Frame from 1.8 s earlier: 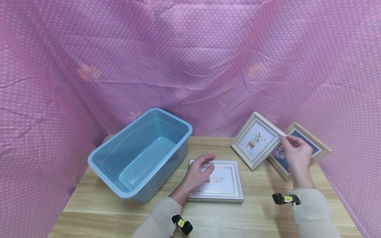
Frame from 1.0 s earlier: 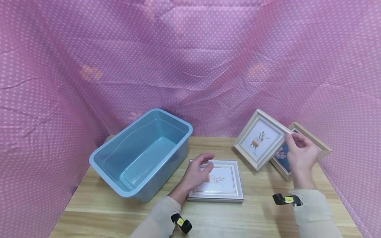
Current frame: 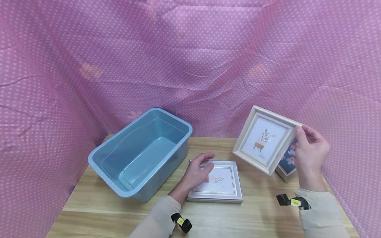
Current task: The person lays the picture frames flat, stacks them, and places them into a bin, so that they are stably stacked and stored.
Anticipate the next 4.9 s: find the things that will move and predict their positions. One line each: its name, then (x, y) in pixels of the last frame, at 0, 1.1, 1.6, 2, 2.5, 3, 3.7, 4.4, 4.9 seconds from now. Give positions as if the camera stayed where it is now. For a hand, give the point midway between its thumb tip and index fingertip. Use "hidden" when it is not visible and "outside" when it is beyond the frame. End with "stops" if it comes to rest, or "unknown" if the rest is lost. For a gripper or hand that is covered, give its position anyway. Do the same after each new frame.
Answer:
cream picture frame with potted plant print: (265, 139) (253, 142) (246, 146) (240, 148) (234, 152) stops
left hand: (211, 158) (212, 156) (213, 154) (212, 153) (211, 155) (210, 157) (205, 168) (203, 167) (201, 165)
right hand: (295, 126) (285, 125) (278, 127) (271, 129) (262, 132) stops

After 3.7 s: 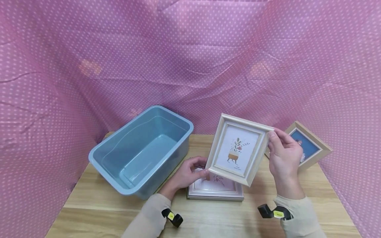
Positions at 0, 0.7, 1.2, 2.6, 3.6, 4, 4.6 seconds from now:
cream picture frame with potted plant print: (237, 149) (236, 151) (235, 149) (229, 155) (228, 158) (226, 161) (223, 164)
left hand: (206, 167) (204, 165) (202, 164) (190, 160) (188, 155) stops
right hand: (268, 130) (266, 131) (266, 130) (265, 154) (262, 164) (260, 171) (255, 181)

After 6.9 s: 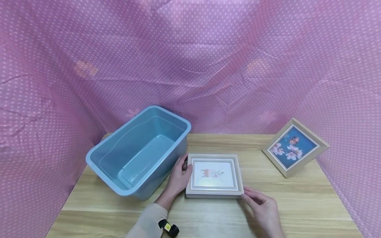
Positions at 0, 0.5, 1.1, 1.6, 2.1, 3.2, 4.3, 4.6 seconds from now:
left hand: (186, 158) (187, 158) (191, 158) (193, 157) (200, 159) (207, 159) (216, 160) (218, 160)
right hand: (239, 192) (239, 190) (252, 182) (269, 174) (282, 167) (307, 163) (320, 156) (313, 156)

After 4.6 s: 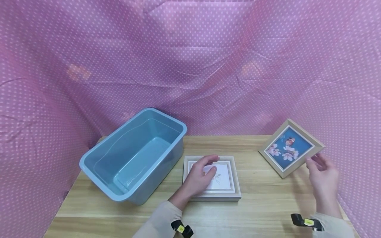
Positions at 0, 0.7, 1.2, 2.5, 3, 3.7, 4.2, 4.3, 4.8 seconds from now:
wooden picture frame with blue butterfly and blossom print: (289, 148) (291, 148) (296, 145) (287, 141) (282, 144) (273, 145) (258, 146) (256, 146) (246, 149)
right hand: (309, 156) (306, 156) (312, 154) (310, 147) (304, 147) (295, 146) (280, 146) (278, 145) (268, 146)

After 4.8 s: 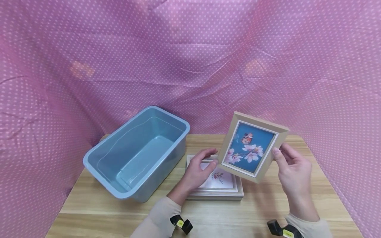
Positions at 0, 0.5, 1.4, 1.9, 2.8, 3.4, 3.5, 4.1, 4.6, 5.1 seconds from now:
wooden picture frame with blue butterfly and blossom print: (249, 147) (241, 151) (233, 157) (235, 156) (235, 153) (235, 155) (234, 155) (230, 155) (227, 156) (225, 158)
left hand: (214, 155) (212, 152) (215, 158) (213, 168) (207, 170) (200, 165) (199, 164) (192, 160) (189, 157) (188, 156)
right hand: (272, 145) (262, 147) (253, 149) (257, 149) (258, 147) (267, 146) (267, 146) (265, 150) (261, 157) (260, 162)

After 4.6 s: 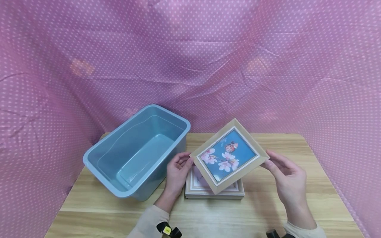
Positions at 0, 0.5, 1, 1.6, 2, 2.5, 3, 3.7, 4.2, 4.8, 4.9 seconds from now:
wooden picture frame with blue butterfly and blossom print: (228, 156) (226, 158) (225, 159) (222, 161) (219, 164) (217, 166) (214, 169) stops
left hand: (189, 156) (188, 156) (188, 156) (187, 154) (187, 152) (186, 152) (187, 152) (187, 156) (186, 157) (181, 158) (181, 159)
right hand: (263, 157) (261, 162) (260, 166) (256, 173) (250, 180) (245, 185) (242, 189) (240, 190) (241, 190) (244, 161) (242, 160)

